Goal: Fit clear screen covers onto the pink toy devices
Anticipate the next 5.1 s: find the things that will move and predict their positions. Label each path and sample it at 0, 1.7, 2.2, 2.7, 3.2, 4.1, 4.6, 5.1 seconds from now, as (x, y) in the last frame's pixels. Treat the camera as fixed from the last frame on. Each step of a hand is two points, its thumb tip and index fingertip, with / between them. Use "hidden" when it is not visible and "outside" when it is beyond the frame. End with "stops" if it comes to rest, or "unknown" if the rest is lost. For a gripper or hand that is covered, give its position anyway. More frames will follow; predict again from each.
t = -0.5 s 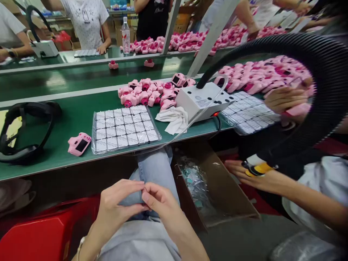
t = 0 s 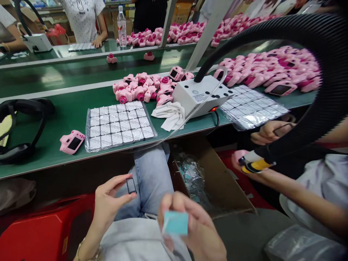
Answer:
pink toy camera: (72, 142) (74, 141) (123, 166) (178, 194) (228, 187) (147, 192) (113, 190) (102, 176)
clear black-edged screen cover: (131, 186) (182, 199) (188, 196) (220, 165) (230, 220) (149, 192) (115, 188) (109, 172)
white wiping cloth: (170, 115) (170, 115) (170, 115) (170, 115) (170, 115) (170, 115) (162, 114) (140, 157)
left hand: (135, 192)/(128, 175) (80, 140)/(69, 130) unknown
right hand: (185, 211)/(177, 215) (190, 193)/(183, 185) (194, 189)/(188, 186) (234, 168)/(218, 159) (235, 227)/(229, 216) (139, 205)/(144, 191) (163, 110)/(160, 107) (141, 145)/(140, 145)

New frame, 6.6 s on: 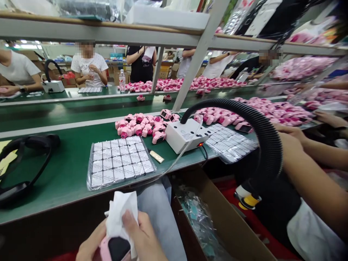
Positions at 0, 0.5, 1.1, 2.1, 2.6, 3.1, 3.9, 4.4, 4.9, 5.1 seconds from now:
pink toy camera: hidden hidden hidden (117, 125) (127, 202) (142, 107) hidden hidden hidden hidden
pink toy camera: hidden hidden hidden hidden hidden hidden (111, 124) (118, 200) (110, 251) (116, 251)
white wiping cloth: (123, 217) (138, 162) stops
right hand: (123, 210)/(118, 217) (115, 193)/(99, 162) (145, 110)/(145, 105) (118, 136)/(120, 118) (128, 223)/(122, 181) (141, 114)/(140, 104) (135, 116)/(135, 116) (133, 209)/(123, 199) outside outside

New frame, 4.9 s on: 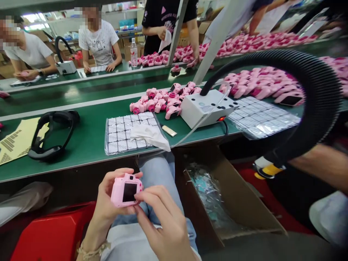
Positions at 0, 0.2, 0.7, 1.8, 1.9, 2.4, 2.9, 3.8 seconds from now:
pink toy camera: (127, 191) (131, 193) (135, 218) (94, 146) stops
white wiping cloth: (150, 136) (150, 136) (150, 136) (150, 132) (158, 132) (175, 129) stops
left hand: (135, 214)/(123, 176) (141, 217)/(130, 180) (139, 245)/(141, 205) (99, 148)/(92, 136) (100, 149)/(92, 136) (141, 127)/(141, 121) (143, 128)/(140, 120) (140, 130)/(137, 119)
right hand: (141, 200)/(136, 201) (142, 204)/(142, 209) (143, 239)/(150, 246) (158, 128)/(151, 128) (168, 123)/(160, 123) (143, 116)/(144, 115) (155, 107)/(154, 113) (141, 117)/(143, 115)

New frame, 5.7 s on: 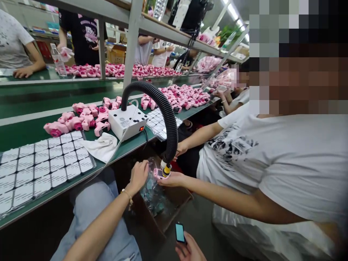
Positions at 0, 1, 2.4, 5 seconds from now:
pink toy camera: outside outside outside (124, 207)
clear black-edged screen cover: (180, 233) (97, 210) (79, 235) (152, 237)
blue backing film: (180, 233) (97, 210) (140, 200) hidden
left hand: (151, 168)/(148, 163) (100, 215)/(99, 200) (70, 245)/(73, 226) (125, 223)/(121, 194)
right hand: (182, 230)/(184, 233) (104, 221)/(93, 213) (135, 190)/(137, 195) outside/(151, 232)

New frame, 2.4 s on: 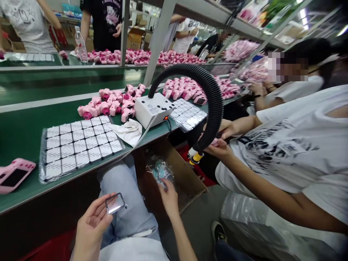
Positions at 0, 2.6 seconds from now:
pink toy camera: (15, 175) (155, 188)
clear black-edged screen cover: (115, 203) (187, 213)
left hand: (111, 209)/(108, 196) (157, 200)/(150, 175)
right hand: (157, 175)/(158, 180) (187, 234)/(184, 210)

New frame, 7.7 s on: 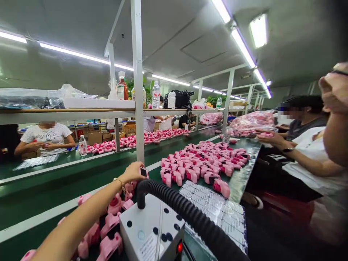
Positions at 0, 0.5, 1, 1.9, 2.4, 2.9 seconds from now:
pink toy camera: hidden (42, 254) (17, 260) hidden hidden hidden
left hand: (147, 172)/(144, 167) (77, 213)/(86, 190) (12, 260)/outside unknown

